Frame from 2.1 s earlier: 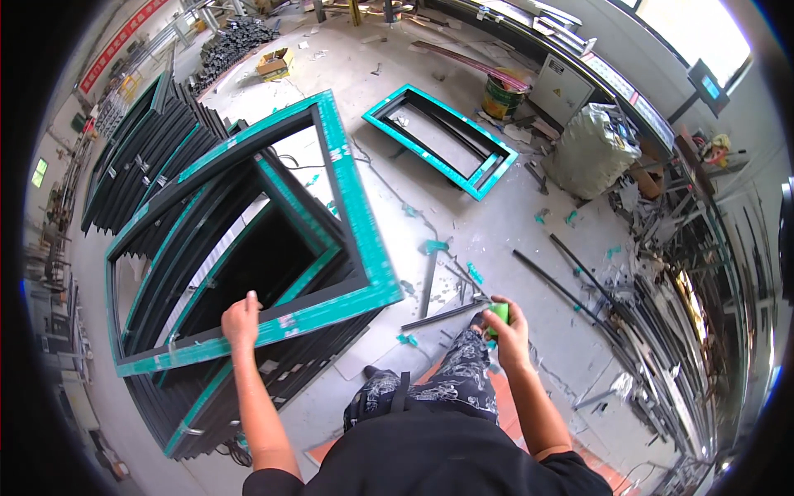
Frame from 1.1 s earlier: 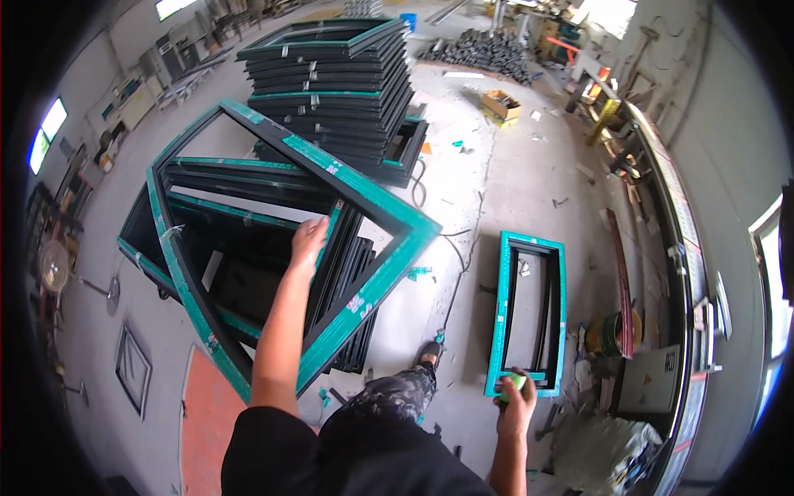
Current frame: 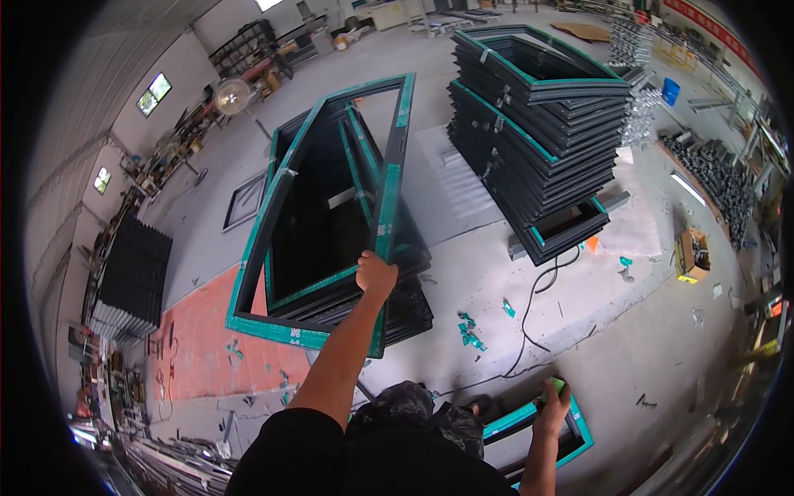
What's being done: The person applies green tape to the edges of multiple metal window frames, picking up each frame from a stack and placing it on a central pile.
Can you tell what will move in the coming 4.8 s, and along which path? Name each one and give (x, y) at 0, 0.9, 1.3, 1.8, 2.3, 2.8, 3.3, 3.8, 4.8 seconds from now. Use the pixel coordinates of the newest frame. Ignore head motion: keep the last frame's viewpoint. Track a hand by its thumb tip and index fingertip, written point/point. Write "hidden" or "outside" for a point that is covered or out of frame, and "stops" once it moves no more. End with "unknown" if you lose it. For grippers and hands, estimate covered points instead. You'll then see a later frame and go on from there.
large black window frame with teal film: (329, 217) (329, 252) (321, 256) (317, 251) (318, 259) (318, 259) (290, 237) (310, 232) (317, 214)
green tape roll: (552, 389) (423, 334) (369, 301) (363, 300) (390, 318) (342, 312) (345, 313) (322, 307) (337, 313)
left hand: (392, 268)/(369, 259) (354, 328)/(332, 305) (340, 319)/(321, 300) (349, 302)/(346, 300) (306, 302)/(299, 298) (347, 315)/(337, 308) (350, 320)/(342, 315) (325, 309)/(323, 306) (348, 317)/(338, 304)
right hand: (549, 381)/(553, 378) (413, 330)/(420, 323) (378, 281)/(363, 288) (369, 285)/(361, 289) (391, 304)/(387, 320) (355, 317)/(348, 314) (324, 304)/(325, 297) (340, 305)/(343, 301) (345, 323)/(339, 318)

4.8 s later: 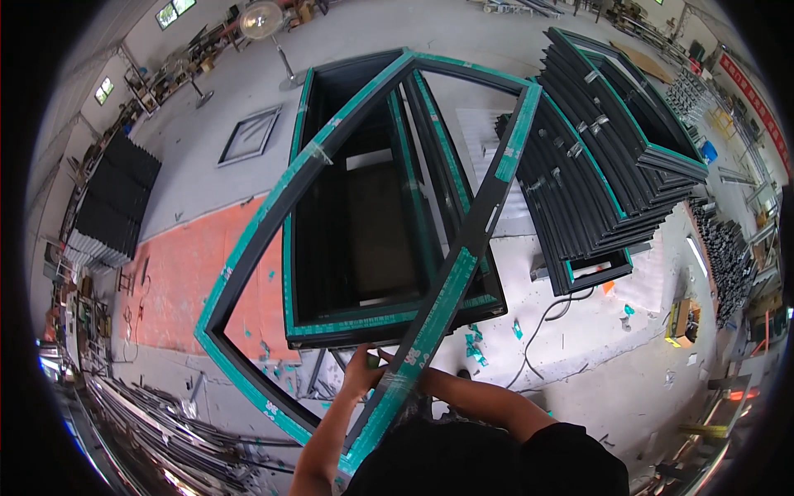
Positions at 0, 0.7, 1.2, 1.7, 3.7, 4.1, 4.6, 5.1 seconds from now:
large black window frame with teal film: (366, 242) (366, 242) (366, 242) (355, 263) (325, 288) (270, 388) (236, 329) (284, 279)
green tape roll: (372, 361) (405, 405) (372, 363) (400, 381) (446, 401) (284, 489) outside outside
left hand: (388, 370)/(373, 348) (414, 413)/(404, 393) (387, 372)/(375, 349) (402, 386)/(384, 368) (433, 381)/(404, 358) (310, 479)/(290, 467) outside (357, 485)/(358, 483)
right hand: (381, 374)/(370, 361) (416, 394)/(408, 411) (386, 373)/(378, 367) (435, 378)/(424, 389) (447, 391)/(438, 374) (288, 486)/(279, 464) (239, 399)/(228, 388) (240, 333)/(249, 319)

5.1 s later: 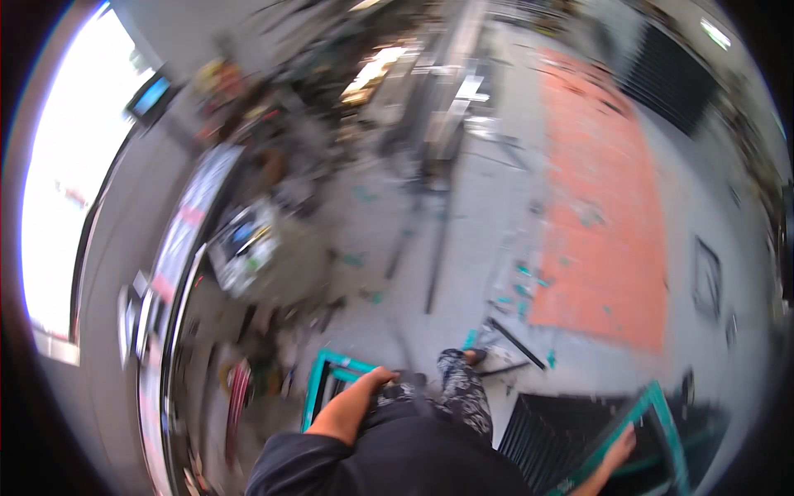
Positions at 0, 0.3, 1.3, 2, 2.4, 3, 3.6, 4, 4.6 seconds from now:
large black window frame with teal film: (633, 459) outside (647, 492) outside outside outside hidden hidden hidden
left hand: (393, 384)/(393, 380) (411, 295)/(410, 295) (643, 240)/(643, 239) (686, 448)/(690, 452) (670, 468)/(671, 468) (678, 467)/(675, 463) (660, 482)/(656, 474) unknown
right hand: (629, 426)/(631, 427) (623, 428)/(611, 434) (659, 424)/(651, 455) (630, 490)/(627, 495) outside outside unknown

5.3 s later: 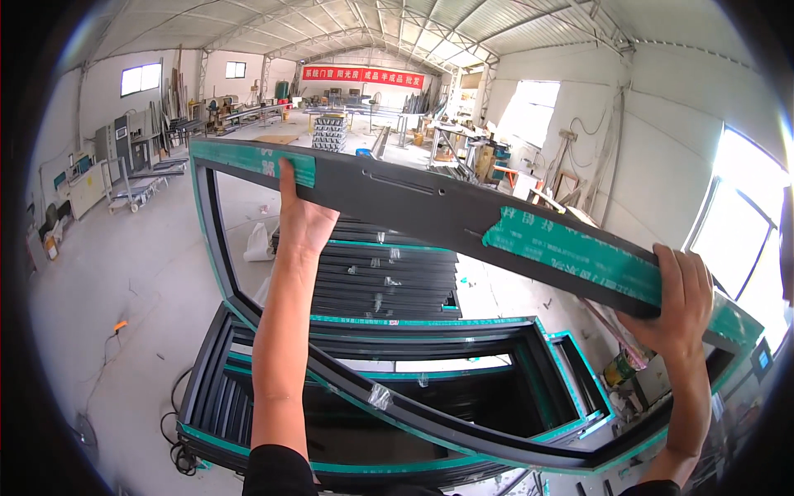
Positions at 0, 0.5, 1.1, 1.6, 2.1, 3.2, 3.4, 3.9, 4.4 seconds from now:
large black window frame with teal film: (453, 298) (396, 286) (437, 362) (395, 407) (373, 406) (375, 405) (378, 401) (377, 396) (412, 392)
left hand: (282, 158)/(319, 144) (208, 255)/(263, 208) (291, 423)/(299, 373) (330, 486)/(341, 480) (324, 470)/(337, 458) (313, 441)/(309, 452) stops
right hand: (634, 306)/(662, 245) (587, 273)/(615, 247) (572, 366)/(568, 367) (524, 467)/(513, 443) (506, 458)/(524, 438) (469, 465)/(477, 445) (470, 465)/(480, 445) (468, 464)/(485, 448) (468, 465)/(485, 449)

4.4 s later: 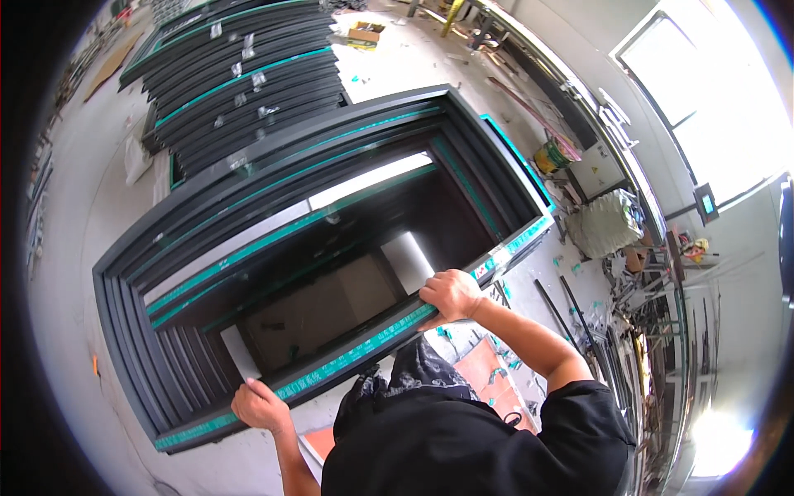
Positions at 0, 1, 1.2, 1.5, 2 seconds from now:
large black window frame with teal film: (316, 254) (379, 240) (387, 231) (394, 233) (372, 242)
left hand: (247, 379)/(256, 391) (241, 374)/(244, 384) (239, 375)/(241, 387) (238, 377)/(235, 387) (235, 371)/(232, 380)
right hand: (423, 326)/(435, 298) (413, 326)/(419, 298) stops

